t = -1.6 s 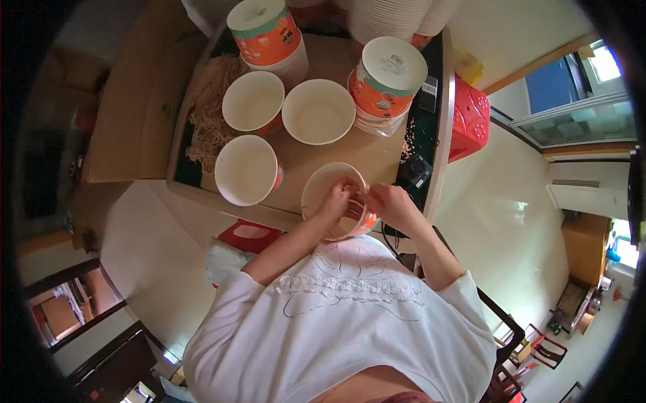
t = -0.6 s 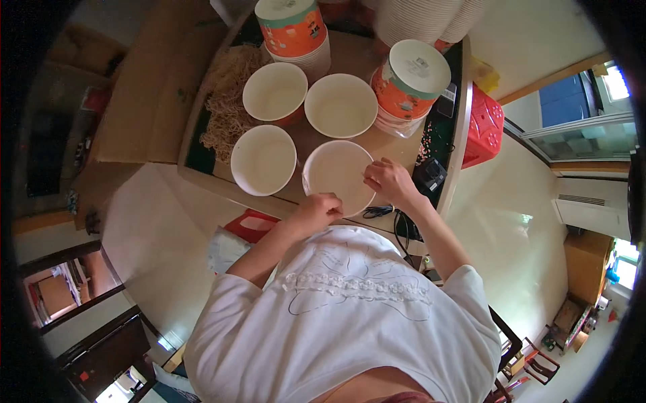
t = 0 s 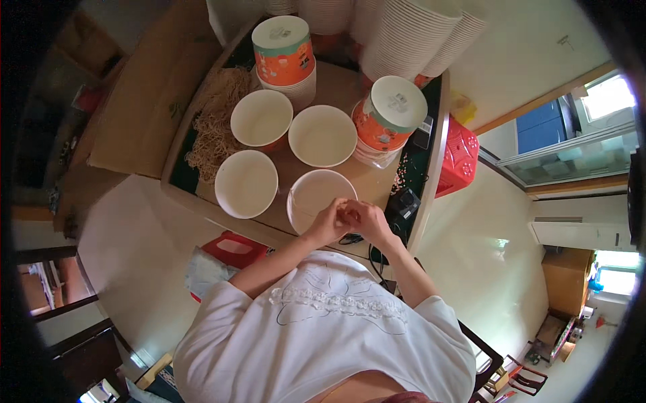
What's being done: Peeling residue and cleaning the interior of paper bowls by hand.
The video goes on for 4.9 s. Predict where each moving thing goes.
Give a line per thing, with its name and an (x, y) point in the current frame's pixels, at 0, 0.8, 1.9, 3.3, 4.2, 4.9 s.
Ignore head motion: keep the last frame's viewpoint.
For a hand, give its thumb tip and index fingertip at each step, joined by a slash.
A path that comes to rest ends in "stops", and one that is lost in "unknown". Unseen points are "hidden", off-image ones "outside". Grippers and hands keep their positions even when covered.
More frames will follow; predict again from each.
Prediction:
orange paper bowl with white interior: (322, 204) (322, 200) (335, 193) stops
piece of tan twine: (343, 214) (342, 213) (349, 216) (358, 212) (358, 207) (353, 203)
left hand: (353, 227)/(351, 203) (343, 217)/(340, 214) (347, 225)/(351, 221) (355, 210)/(355, 217) (355, 206)/(354, 208) (349, 206)/(351, 206)
right hand: (349, 216)/(350, 212) (349, 216)/(349, 213) (357, 215)/(356, 214) (360, 216)/(362, 214) (361, 209)/(364, 207) (362, 211)/(359, 203)

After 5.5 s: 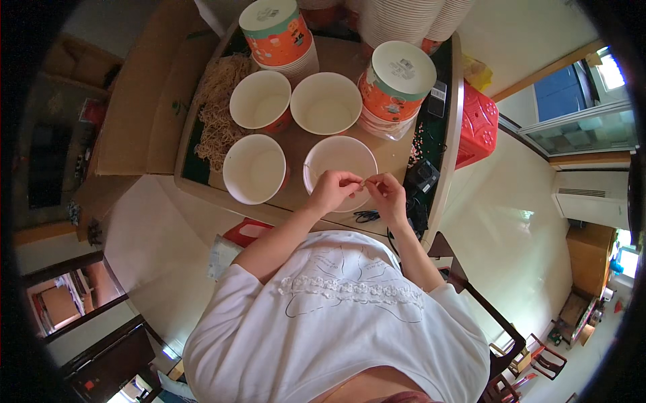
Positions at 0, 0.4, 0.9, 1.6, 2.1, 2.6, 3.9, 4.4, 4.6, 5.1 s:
orange paper bowl with white interior: (340, 172) (340, 172) (340, 175) (338, 182) (338, 184) (346, 189) (346, 185) (356, 185) (400, 104) (420, 36)
piece of tan twine: (363, 182) (361, 183) (360, 182) (358, 181) (359, 179) (359, 190) (383, 179) hidden hidden hidden
left hand: (357, 183)/(361, 182) (359, 181)/(358, 179) (356, 179)/(354, 178) (352, 179)/(352, 177) (356, 179)/(354, 174) (353, 193)/(351, 192) (305, 166)/(308, 174) (311, 149)/(325, 154) (332, 87)/(356, 89) (390, 74)/(390, 70)
right hand: (368, 185)/(368, 183) (364, 190)/(365, 183) (364, 190)/(366, 185) (361, 189)/(361, 185) (363, 187)/(364, 184) (364, 195)/(368, 185) (387, 177)/(385, 176) (401, 175)/(400, 175) (473, 133)/(470, 125) (455, 71)/(454, 69)

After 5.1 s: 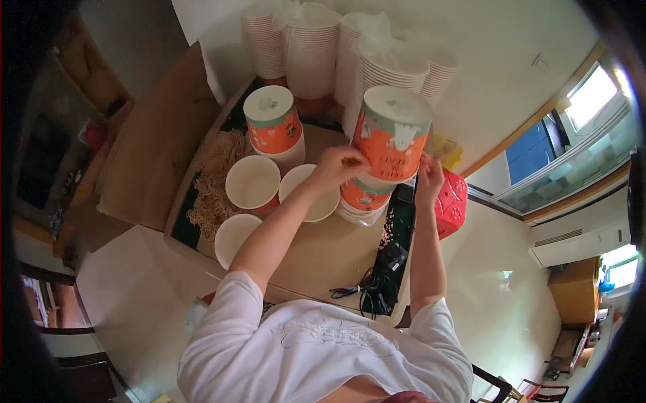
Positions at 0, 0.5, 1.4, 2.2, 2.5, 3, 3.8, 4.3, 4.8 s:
orange paper bowl with white interior: (392, 133) (373, 165) (366, 174) (371, 173) stops
orange paper bowl with white interior: (306, 189) (307, 188) (312, 241) (318, 239) stops
piece of tan twine: hidden hidden hidden hidden (189, 171) (310, 253) (300, 282) (295, 269) (293, 268)
left hand: (364, 170)/(365, 166) (326, 226)/(332, 210) (326, 266)/(325, 260) (211, 200)/(209, 196) (187, 167)/(188, 170) (307, 260)/(304, 257) (321, 305)/(323, 299) (323, 279)/(325, 279) (316, 269)/(320, 276)
right hand: (421, 161)/(420, 159) (429, 167)/(428, 156) (395, 177)/(392, 166) (378, 232)/(372, 226) (393, 241)/(388, 234) (312, 258)/(308, 254) (338, 272)/(332, 270) (333, 283)/(333, 269) (339, 283)/(340, 280)

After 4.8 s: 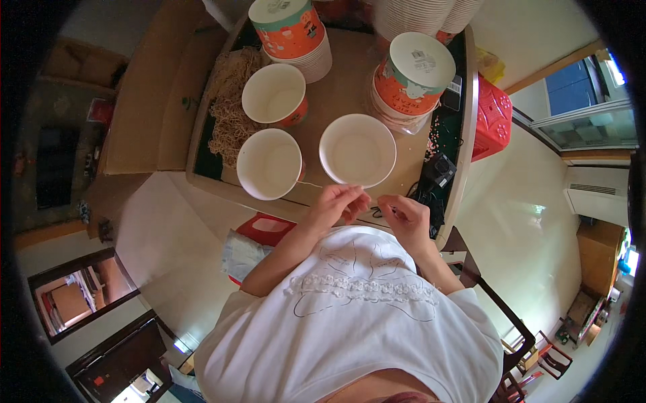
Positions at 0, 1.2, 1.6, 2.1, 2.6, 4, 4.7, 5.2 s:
orange paper bowl with white interior: (357, 151) (345, 151) (347, 148) (370, 169) (352, 186) (358, 168) (363, 175) (363, 172)
piece of tan twine: (329, 187) (344, 169) (333, 169) (342, 187) hidden (376, 185) (362, 205) (384, 171)
left hand: (357, 187)/(361, 195) (348, 167)/(350, 162) (340, 171)/(341, 160) (357, 193)/(363, 165) (363, 210)/(377, 165) (375, 188)/(380, 173) (385, 174)/(389, 177) (383, 170)/(382, 170)
right hand: (383, 203)/(384, 200) (494, 265)/(489, 262) (488, 217)/(491, 203) (398, 179)/(401, 178) (388, 169)/(387, 171) (384, 183)/(388, 177) (357, 227)/(350, 220) (389, 176)/(389, 168)

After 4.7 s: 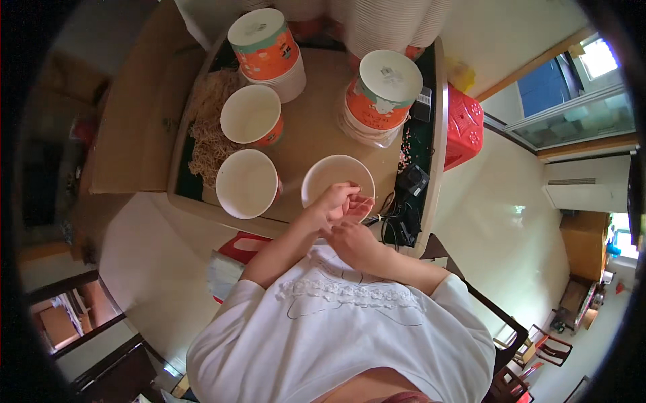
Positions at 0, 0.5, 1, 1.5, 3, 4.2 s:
orange paper bowl with white interior: (338, 189) (338, 186) (334, 182) (334, 180) (312, 184) (313, 182)
piece of tan twine: (338, 219) (358, 184) (357, 191) (355, 193) (339, 188) (334, 189)
left hand: (359, 187)/(363, 190) (357, 183)/(356, 183) (356, 204)/(365, 195) (353, 206)/(362, 199) (337, 189)/(337, 188) (328, 187)/(326, 186)
right hand: (335, 239)/(327, 233) (363, 188)/(363, 181) (363, 183)/(361, 181) (362, 189)/(360, 186) (344, 190)/(342, 184) (341, 190)/(340, 185)

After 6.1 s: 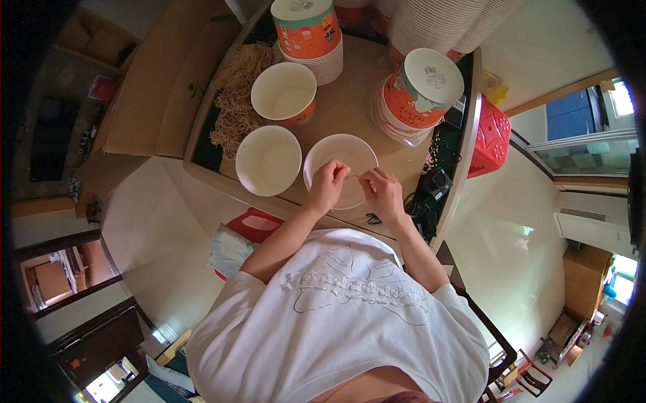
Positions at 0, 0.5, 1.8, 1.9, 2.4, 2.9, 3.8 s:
orange paper bowl with white interior: (340, 171) (341, 171) (349, 181) (353, 175) (370, 176) (365, 167) (367, 159)
piece of tan twine: (353, 176) (358, 183) (360, 191) (357, 187) (348, 192) (334, 187) hidden
left hand: (347, 169)/(345, 170) (352, 184)/(349, 184) (346, 182)/(347, 181) (340, 180)/(341, 176) (352, 171)/(346, 165) (362, 209)/(362, 204) (354, 176)/(359, 159)
right hand: (363, 183)/(364, 181) (370, 183)/(371, 180) (376, 203)/(371, 200) (375, 205)/(368, 200) (352, 202)/(343, 197) (438, 165)/(429, 166) (377, 175)/(375, 174)

